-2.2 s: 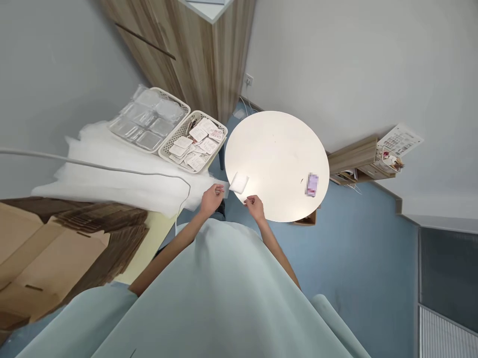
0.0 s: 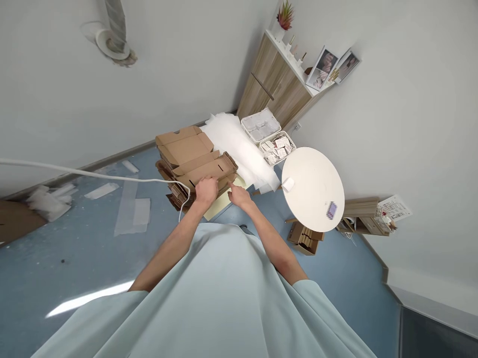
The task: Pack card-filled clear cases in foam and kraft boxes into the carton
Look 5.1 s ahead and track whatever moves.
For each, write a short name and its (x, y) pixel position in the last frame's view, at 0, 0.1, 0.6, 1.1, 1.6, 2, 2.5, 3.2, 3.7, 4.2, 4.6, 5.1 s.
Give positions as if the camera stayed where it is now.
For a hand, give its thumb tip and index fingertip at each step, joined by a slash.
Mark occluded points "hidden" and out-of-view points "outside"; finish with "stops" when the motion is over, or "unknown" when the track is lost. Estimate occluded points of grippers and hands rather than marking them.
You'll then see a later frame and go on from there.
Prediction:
small kraft mailer box: (220, 176) (220, 176) (226, 144) (298, 175) (316, 189) (309, 197) (304, 200) stops
left hand: (216, 182)/(219, 182) (217, 181)/(220, 182) (227, 161)/(237, 151) (289, 192)/(302, 192) (305, 202)/(311, 205) (300, 207)/(302, 211) (290, 206)/(292, 206) (291, 200)/(292, 203) (292, 198)/(293, 197) (291, 193)/(290, 192) (297, 199)/(294, 196) (293, 198)/(292, 197)
right hand: (226, 193)/(226, 185) (226, 194)/(227, 187) (251, 166)/(250, 168) (324, 186)/(321, 187) (329, 206)/(327, 205) (319, 212)/(318, 212) (316, 205)/(315, 203) (303, 206)/(308, 201) (297, 213)/(306, 202) stops

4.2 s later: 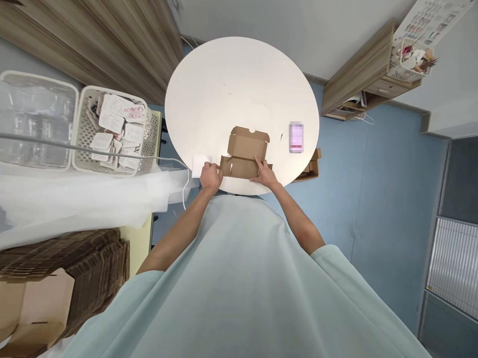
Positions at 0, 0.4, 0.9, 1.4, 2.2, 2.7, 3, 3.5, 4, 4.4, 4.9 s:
white foam-wrapped case: (200, 165) (200, 165) (200, 165) (200, 165) (200, 165) (200, 165) (200, 165) (200, 165) (197, 164) (217, 168) (251, 172)
left hand: (221, 171)/(220, 168) (234, 171)/(230, 168) (230, 172)/(230, 171) (229, 171)/(229, 170) (230, 173)/(231, 172) (233, 173)/(233, 171) (237, 172)/(237, 170) (215, 167)/(204, 163) (208, 167)/(198, 162) (222, 169)/(220, 164) (248, 173)/(247, 162)
right hand: (250, 180)/(254, 156) (250, 182)/(253, 156) (249, 182)/(252, 156) (268, 172)/(274, 165) (258, 170)/(259, 172) (264, 169)/(261, 172) (267, 169)/(265, 172) (263, 168)/(264, 172) (244, 167)/(246, 172) (243, 171)/(246, 162) (254, 173)/(256, 168)

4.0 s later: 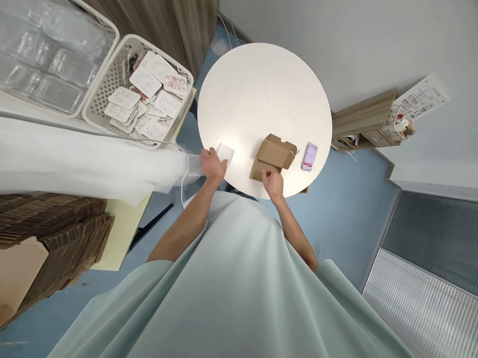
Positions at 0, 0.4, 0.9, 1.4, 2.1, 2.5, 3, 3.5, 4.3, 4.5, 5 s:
white foam-wrapped case: (223, 155) (252, 167) (284, 181) (283, 172) (288, 171) (299, 172) (299, 172) (299, 172) hidden hidden hidden
small kraft mailer box: (272, 159) (273, 160) (273, 160) (269, 159) (269, 159) (270, 159) (272, 158) (275, 160) (267, 169) (266, 169) (265, 164)
left hand: (226, 160)/(216, 152) (243, 167)/(242, 161) (266, 177)/(266, 167) (258, 169)/(258, 163) (257, 170)/(257, 164) (260, 148)/(251, 131) (264, 147)/(260, 129) (263, 158)/(265, 144) (253, 178)/(254, 174) (250, 175)/(253, 171) (248, 171)/(250, 166)
right hand: (263, 170)/(263, 176) (263, 175)/(266, 167) (271, 179)/(272, 174) (270, 172)/(271, 173) (273, 172)/(273, 173) (287, 155)/(292, 151) (287, 152)/(292, 146) (288, 166)/(290, 157) unknown

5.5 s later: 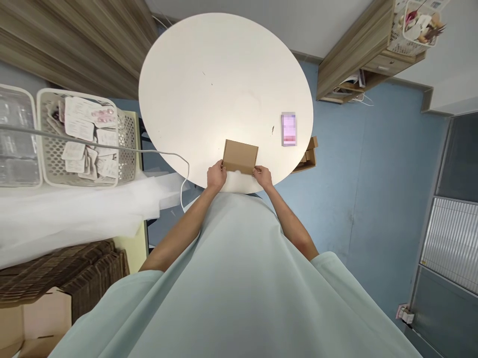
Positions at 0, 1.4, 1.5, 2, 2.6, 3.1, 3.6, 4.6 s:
small kraft mailer box: (240, 157) (241, 155) (240, 155) (246, 167) (246, 167) (246, 168) (248, 181) (306, 198)
left hand: (223, 168)/(226, 163) (224, 166)/(226, 160) (225, 166)/(227, 161) (230, 164)/(231, 165) (231, 169)/(230, 161) (231, 170)/(229, 162) (238, 191)/(237, 186) (294, 203)/(290, 198)
right hand: (254, 169)/(251, 167) (255, 169)/(254, 161) (255, 168)/(254, 160) (262, 165)/(260, 166) (260, 169)/(260, 161) (260, 169)/(259, 162) (261, 188)/(260, 182) (318, 211)/(318, 205)

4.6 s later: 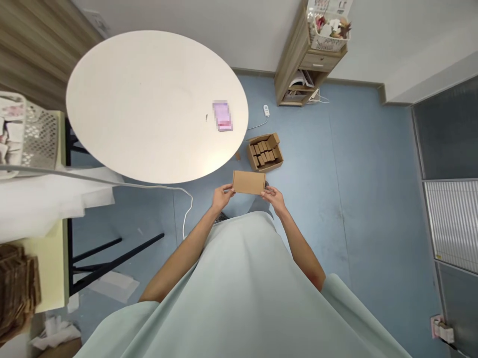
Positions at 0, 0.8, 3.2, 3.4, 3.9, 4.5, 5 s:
small kraft mailer box: (249, 182) (287, 144) hidden hidden hidden hidden hidden
left hand: (236, 188)/(235, 186) (288, 153)/(282, 151) unknown
right hand: (260, 192)/(265, 188) (293, 151)/(295, 147) (279, 140)/(276, 139) (286, 133)/(282, 132) (296, 118)/(291, 120) (240, 149)/(237, 147) (138, 167)/(146, 166)

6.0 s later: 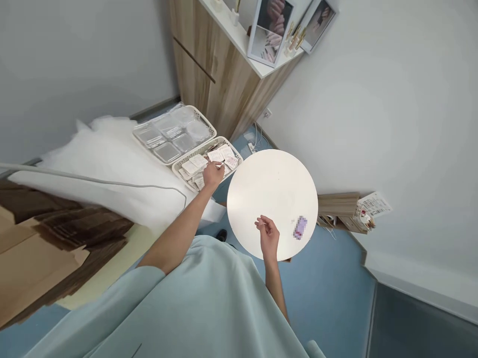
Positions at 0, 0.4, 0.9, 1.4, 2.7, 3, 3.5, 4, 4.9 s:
card with pink press-on nails: (231, 161) (231, 161) (235, 161) (284, 208) (290, 224) (288, 223) (287, 224) stops
left hand: (223, 166)/(223, 166) (228, 163)/(227, 165) (229, 163)/(229, 168) (282, 211)/(271, 214) (296, 226)/(287, 215) (288, 220)/(279, 209) (288, 223)/(284, 216) (288, 226)/(281, 215) (286, 223)/(276, 215)
right hand: (261, 220)/(260, 217) (261, 226)/(260, 224) (268, 215)/(265, 213) (288, 214)/(282, 216) (286, 231)/(283, 233) (293, 230)/(289, 233) (292, 231)/(284, 234) (284, 232)/(280, 231) (290, 233)/(285, 234)

